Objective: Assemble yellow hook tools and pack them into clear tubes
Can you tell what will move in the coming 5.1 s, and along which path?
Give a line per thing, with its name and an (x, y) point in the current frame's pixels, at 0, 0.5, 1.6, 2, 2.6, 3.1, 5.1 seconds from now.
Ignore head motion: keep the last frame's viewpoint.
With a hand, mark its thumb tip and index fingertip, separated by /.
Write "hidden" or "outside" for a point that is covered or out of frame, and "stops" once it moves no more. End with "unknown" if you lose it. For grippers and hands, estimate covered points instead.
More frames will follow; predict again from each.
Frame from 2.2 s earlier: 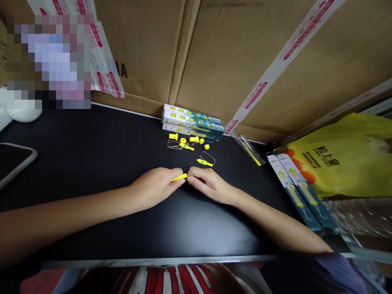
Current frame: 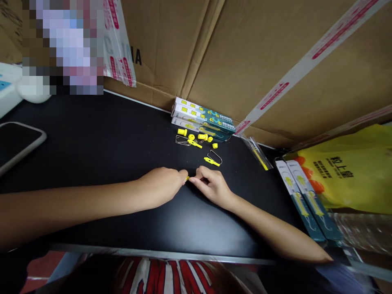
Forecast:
yellow rod with spring and hook: (186, 178) hidden (187, 177) (187, 173) (198, 157) (186, 153) (188, 154)
left hand: (183, 180)/(179, 185) (186, 179)/(187, 178) (188, 180)/(198, 167) (189, 161)/(192, 151) (193, 162)/(188, 153) (195, 162)/(196, 160) (193, 156)/(187, 165)
right hand: (191, 179)/(200, 186) (193, 177)/(202, 188) (190, 179)/(195, 178) (198, 172)/(198, 173) (217, 153)/(215, 158) (193, 175)/(195, 171) (205, 287)/outside

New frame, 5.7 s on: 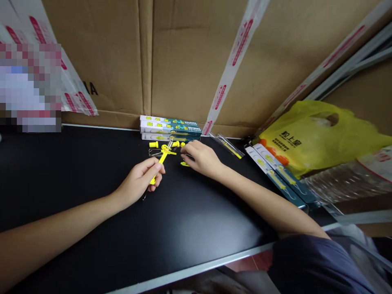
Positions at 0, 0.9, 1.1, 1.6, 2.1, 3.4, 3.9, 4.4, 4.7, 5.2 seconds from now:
yellow rod with spring and hook: (160, 163) (159, 167) (159, 166) (156, 171) (155, 180) (154, 180) (154, 180) (153, 179) (154, 180) (156, 181)
short yellow plastic connector: (184, 164) (184, 164) (179, 164) (181, 166) (176, 170) (174, 173) (172, 177) (174, 173) stops
left hand: (163, 164)/(163, 174) (164, 166)/(166, 167) (164, 166)/(168, 168) (161, 164)/(169, 169) (168, 175)/(167, 178) (166, 174)/(164, 178) (168, 175)/(166, 178) (166, 171)/(167, 175) (168, 173)/(169, 177) (167, 171)/(166, 182)
right hand: (183, 155)/(183, 155) (189, 164)/(190, 165) (181, 165)/(184, 167) (179, 165)/(181, 166) (176, 174)/(180, 171) (173, 177)/(173, 174) (172, 183)/(174, 179) (174, 179)/(173, 171) (173, 179)/(175, 178) (173, 178)/(176, 180)

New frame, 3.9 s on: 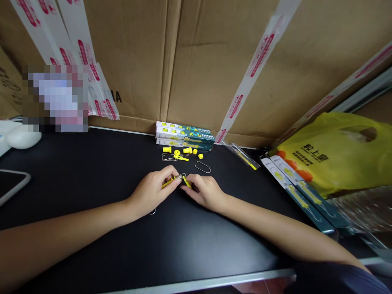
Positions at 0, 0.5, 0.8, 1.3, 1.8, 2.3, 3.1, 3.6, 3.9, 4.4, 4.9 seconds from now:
yellow rod with spring and hook: (167, 184) (166, 183) (167, 184) (169, 185) (169, 186) (172, 191) (167, 186) (166, 187) (164, 189) stops
short yellow plastic connector: (187, 182) (189, 179) (187, 178) (188, 179) (190, 177) (194, 170) (186, 186) (191, 169) (193, 178) stops
clear plastic tube: (240, 156) (240, 156) (240, 156) (240, 156) (240, 156) (240, 156) (240, 156) (240, 156) (240, 156) (240, 156) (235, 149)
left hand: (180, 180)/(178, 184) (179, 176)/(179, 180) (181, 178)/(181, 182) (179, 177)/(178, 187) (179, 176)/(179, 188) (182, 180)/(182, 193) (182, 179)/(185, 181) stops
right hand: (183, 188)/(186, 185) (186, 185)/(185, 177) (185, 185)/(187, 184) (184, 184)/(187, 186) (185, 180)/(187, 182) (194, 173)/(193, 165) (183, 190)/(186, 186) (194, 168)/(192, 165) (197, 161)/(195, 158) (234, 152)/(240, 148) (231, 150)/(236, 151)

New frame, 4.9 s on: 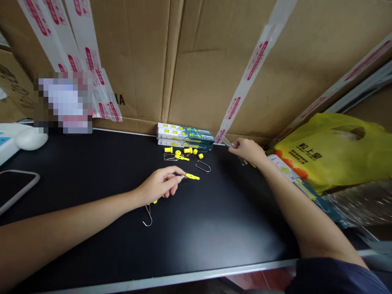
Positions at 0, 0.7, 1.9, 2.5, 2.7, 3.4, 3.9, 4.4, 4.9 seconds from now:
yellow rod with spring and hook: (167, 187) (165, 185) (170, 184) (175, 179) (180, 179) (197, 168) (200, 168) (202, 171) (202, 173)
short yellow plastic connector: (192, 176) (190, 167) (193, 169) (201, 163) (209, 171) (235, 145) (237, 143) (239, 148) (243, 155)
clear plastic tube: (233, 148) (209, 149) (199, 158) (199, 159) (211, 167) hidden hidden (211, 160) (210, 163)
left hand: (182, 177)/(185, 179) (180, 171)/(181, 170) (182, 178)/(180, 173) (178, 177)/(178, 168) (184, 180)/(183, 167) (187, 186)/(184, 175) (186, 183)/(186, 189) (183, 186)/(181, 190) (182, 185)/(179, 190)
right hand: (230, 150)/(235, 150) (211, 148)/(213, 146) (196, 166)/(198, 161) (196, 167)/(197, 162) (191, 180)/(188, 173) (210, 155)/(211, 152) (212, 155)/(213, 151) (190, 182)/(194, 172) (193, 184)/(193, 172)

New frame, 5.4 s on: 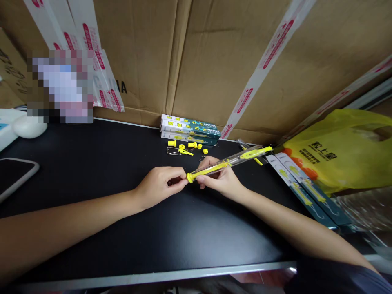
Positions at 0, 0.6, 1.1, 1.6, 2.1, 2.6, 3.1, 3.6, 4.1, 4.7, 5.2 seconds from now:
yellow rod with spring and hook: (209, 171) (209, 171) (209, 173) (208, 171) (208, 172) (203, 171) (193, 168) (180, 154) (183, 159) (179, 156) (182, 161)
short yellow plastic connector: (255, 153) (253, 150) (251, 154) (239, 148) (239, 150) (237, 155) (230, 154) (218, 139) (220, 149) (217, 142) (220, 154)
clear plastic tube: (228, 163) (226, 162) (226, 164) (220, 162) (220, 163) (216, 164) (207, 163) (194, 148) (197, 154) (193, 150) (196, 158)
left hand: (185, 182)/(182, 187) (188, 185)/(185, 189) (188, 185)/(185, 189) (190, 186)/(187, 181) (190, 185)/(189, 186) (184, 179)/(197, 165) (186, 172)/(191, 173) (176, 156)/(172, 166) (179, 158)/(172, 169) (175, 156)/(171, 166) (180, 160)/(172, 171)
right hand: (195, 181)/(202, 176) (194, 181)/(201, 179) (193, 182)/(200, 181) (195, 173)/(200, 185) (194, 175)/(199, 187) (190, 173)/(194, 185) (194, 170)/(189, 192) (203, 155)/(198, 151) (199, 154)/(197, 153) (201, 157)/(198, 156) (216, 158)/(221, 153)

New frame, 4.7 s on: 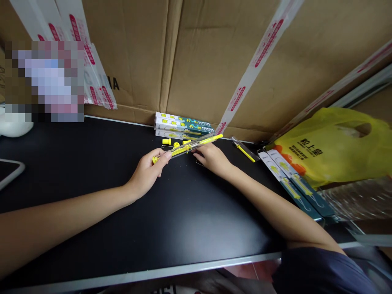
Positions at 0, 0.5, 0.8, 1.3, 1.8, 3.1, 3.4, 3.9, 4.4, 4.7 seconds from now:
yellow rod with spring and hook: (173, 154) (176, 159) stops
short yellow plastic connector: (211, 140) (213, 151) (214, 158) (214, 159) (212, 163) (212, 162) (213, 162) (212, 162) (213, 157) (215, 158)
clear plastic tube: (187, 148) (190, 155) (190, 161) (191, 161) (190, 163) (190, 163) (189, 162) (189, 163) (189, 159) (190, 160)
left hand: (170, 153)/(166, 164) (174, 158)/(166, 169) (176, 162)/(166, 170) (175, 162)/(166, 171) (176, 164)/(166, 172) (175, 163)/(164, 171) stops
right hand: (196, 155)/(193, 154) (210, 155)/(214, 151) (227, 153)/(231, 151) (226, 159)/(229, 154) (220, 164)/(223, 159) (219, 162)/(219, 157) (221, 161)/(219, 156) (232, 144)/(219, 155) (204, 149)/(201, 144) (185, 141)/(186, 141)

